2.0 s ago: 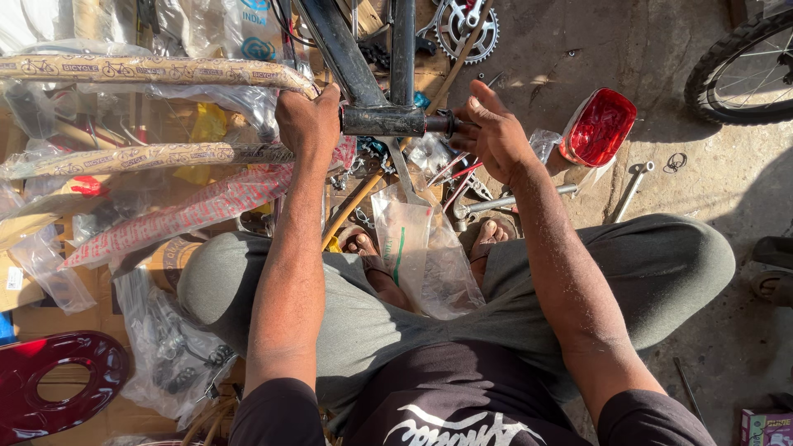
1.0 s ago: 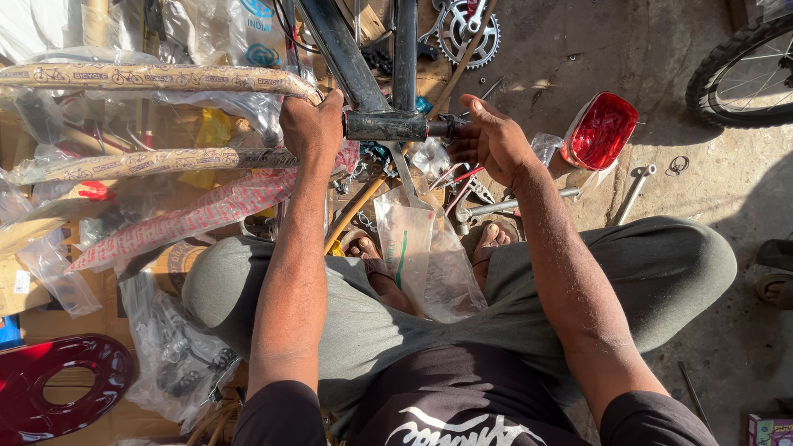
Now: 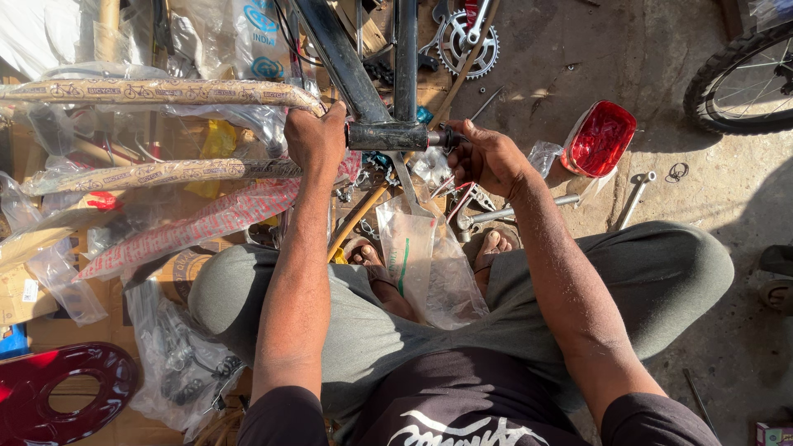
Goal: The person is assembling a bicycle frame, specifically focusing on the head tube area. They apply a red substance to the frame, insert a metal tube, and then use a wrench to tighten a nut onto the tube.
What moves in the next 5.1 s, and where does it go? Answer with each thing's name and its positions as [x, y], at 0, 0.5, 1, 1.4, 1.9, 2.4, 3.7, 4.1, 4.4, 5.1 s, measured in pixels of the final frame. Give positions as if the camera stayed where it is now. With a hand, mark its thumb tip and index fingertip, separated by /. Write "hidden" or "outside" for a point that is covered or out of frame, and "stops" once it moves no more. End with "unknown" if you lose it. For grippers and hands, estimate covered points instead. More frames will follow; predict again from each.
paper-wrapped bicycle fork: [228, 92] [228, 92] [229, 95] [228, 93] [228, 96] [229, 97] [225, 97] [216, 93] [214, 94] [209, 91]
left hand: [341, 106]/[327, 119] [341, 107]/[331, 121] [342, 108]/[328, 120] [341, 108]/[327, 120] [342, 111]/[328, 126] [342, 112]/[328, 124] [339, 99]/[332, 126] [334, 97]/[342, 114] [335, 95]/[340, 122] [332, 95]/[338, 103]
right hand: [468, 120]/[453, 120] [478, 111]/[458, 115] [472, 111]/[452, 119] [472, 116]/[450, 123] [469, 116]/[446, 130] [461, 124]/[446, 129] [468, 118]/[446, 131] [463, 113]/[441, 133] [467, 107]/[439, 124] [476, 97]/[439, 110]

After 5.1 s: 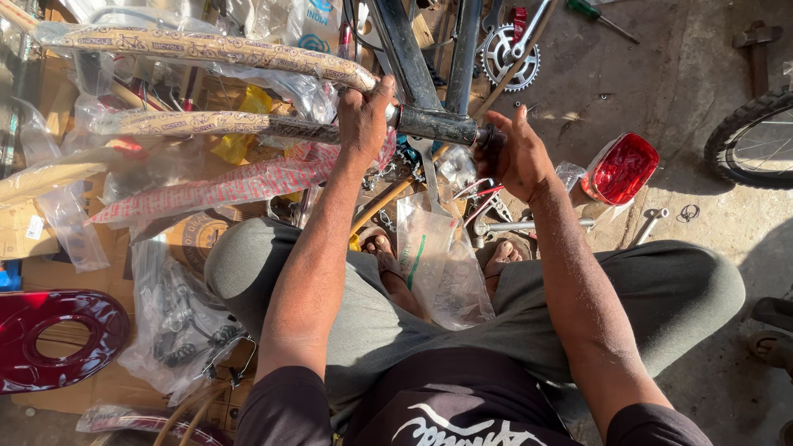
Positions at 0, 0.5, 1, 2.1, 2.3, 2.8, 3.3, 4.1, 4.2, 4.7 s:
right hand: [528, 106]/[484, 113] [534, 118]/[503, 115] [521, 117]/[486, 127] [518, 117]/[481, 126] [528, 113]/[488, 116] [529, 117]/[496, 117] [516, 115]/[484, 119] [511, 119]/[490, 117] [519, 116]/[491, 115] [477, 124]/[486, 109]

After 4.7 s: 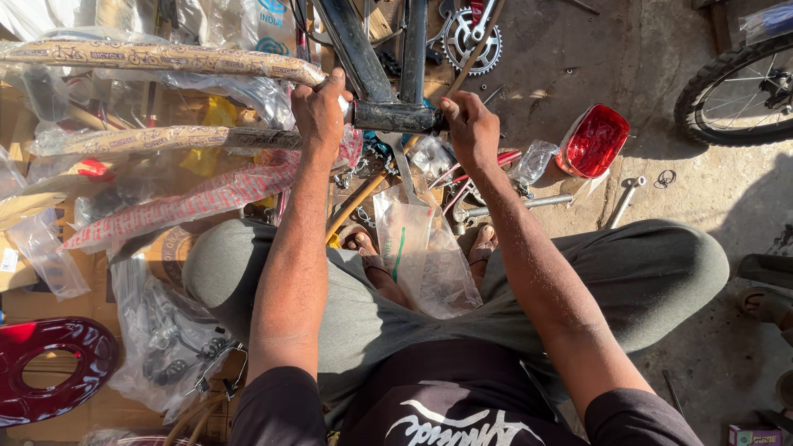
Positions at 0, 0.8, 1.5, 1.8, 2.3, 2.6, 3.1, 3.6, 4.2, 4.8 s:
paper-wrapped bicycle fork: [228, 62] [233, 58] [232, 62] [232, 61] [234, 61] [237, 65] [235, 67] [231, 63] [227, 84] [221, 103]
threaded headset nut: [442, 119] [441, 121] [440, 121] [443, 121] [441, 123] [443, 124] [439, 122] [431, 126] [430, 130] [430, 122]
left hand: [339, 71]/[343, 88] [342, 70]/[348, 91] [342, 73]/[349, 93] [342, 72]/[350, 97] [341, 72]/[348, 91] [353, 85]/[346, 90] [350, 83]/[343, 86] [348, 86]/[344, 95] [342, 112]/[339, 97] [278, 131]/[265, 121]
right hand: [443, 108]/[451, 93] [452, 113]/[451, 94] [445, 124]/[449, 97] [453, 112]/[441, 102] [448, 114]/[443, 100] [447, 119]/[441, 105] [434, 114]/[434, 112] [431, 134]/[434, 127] [419, 155]/[430, 133] [428, 151]/[434, 126]

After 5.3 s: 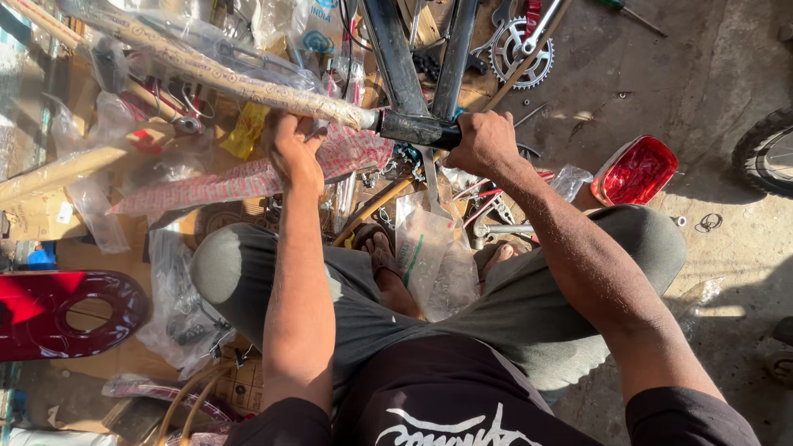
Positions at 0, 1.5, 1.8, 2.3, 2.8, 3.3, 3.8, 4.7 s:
paper-wrapped bicycle fork: [254, 92] [258, 101] [277, 129] [280, 102] [272, 95] [269, 111] [265, 110] [254, 102]
threaded headset nut: [457, 136] [471, 136] [470, 154] [471, 145] [463, 140] [467, 149] [470, 146] [463, 142]
left hand: [301, 109]/[303, 104] [361, 161]/[341, 143] [371, 163]/[360, 144] [368, 77]/[341, 89] [382, 222]/[376, 200] [348, 121]/[351, 83] [358, 204]/[355, 183] [376, 244]/[374, 234]
right hand: [450, 165]/[463, 142] [468, 155]/[476, 136] [472, 160]/[477, 149] [468, 167]/[473, 150] [468, 153]/[472, 135] [453, 147]/[474, 141] [467, 153]/[474, 142] [469, 142]/[474, 135]

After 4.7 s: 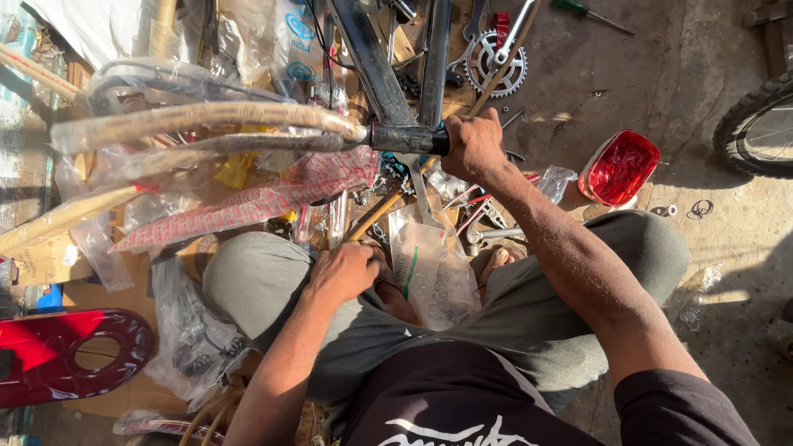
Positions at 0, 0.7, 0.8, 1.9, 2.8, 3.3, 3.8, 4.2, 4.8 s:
paper-wrapped bicycle fork: [242, 124] [255, 114] [251, 119] [247, 135] [256, 122] [234, 122] [243, 110] [242, 109] [241, 144]
red-handled slip-joint pliers: [468, 208] [468, 208] [468, 208] [468, 208] [472, 198] [476, 183] [479, 186] [522, 158] [500, 180]
left hand: [370, 247]/[368, 237] [364, 175]/[328, 144] [352, 171]/[329, 141] [356, 127]/[347, 141] [365, 123]/[352, 139] [356, 117]/[351, 132] [330, 144]/[341, 120] [310, 143]/[319, 139] [454, 176]/[454, 154]
right hand: [449, 139]/[453, 133] [446, 141]/[451, 135] [446, 140]/[451, 134] [427, 152]/[442, 140] [482, 190]/[493, 181] [478, 187]/[500, 178] [491, 173]/[507, 176] [520, 165]/[526, 162] [509, 221]/[503, 174]

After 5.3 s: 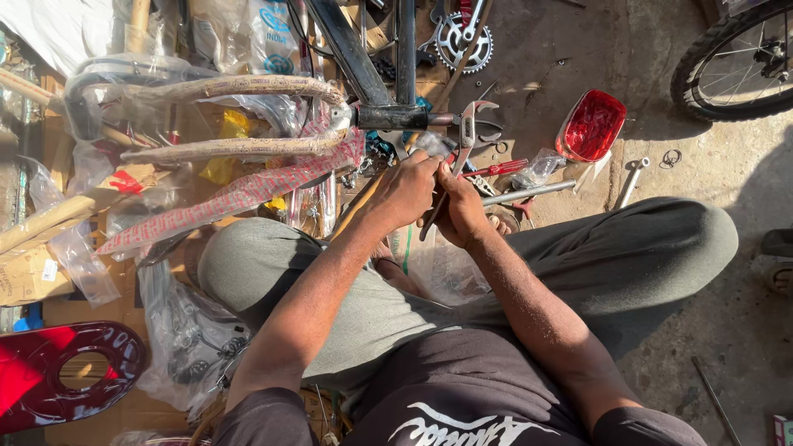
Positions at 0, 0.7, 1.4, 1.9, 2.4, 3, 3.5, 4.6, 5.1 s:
paper-wrapped bicycle fork: [248, 118] [255, 114] [262, 111] [262, 110] [262, 114] [252, 116] [263, 95] [260, 95] [255, 88]
threaded headset nut: [425, 119] [425, 119] [425, 119] [437, 125] [436, 126] [436, 124] [440, 118] [443, 105] [445, 106]
red-handled slip-joint pliers: [460, 159] [433, 173] [437, 167] [435, 167] [433, 170] [433, 171] [436, 165] [440, 156] [442, 153]
left hand: [433, 171]/[440, 161] [356, 100]/[339, 82] [363, 105]/[345, 90] [366, 118]/[342, 84] [348, 146]/[336, 129] [341, 154]/[334, 142] [370, 121]/[349, 114] [342, 124]/[328, 105] [359, 95]/[339, 63]
right hand: [445, 164]/[423, 170] [424, 207]/[439, 171] [426, 196]/[434, 181] [424, 194]/[440, 166] [423, 188]/[427, 185] [421, 198]/[425, 180] [425, 186]/[426, 179] [427, 174]/[430, 161] [429, 173]/[431, 166]

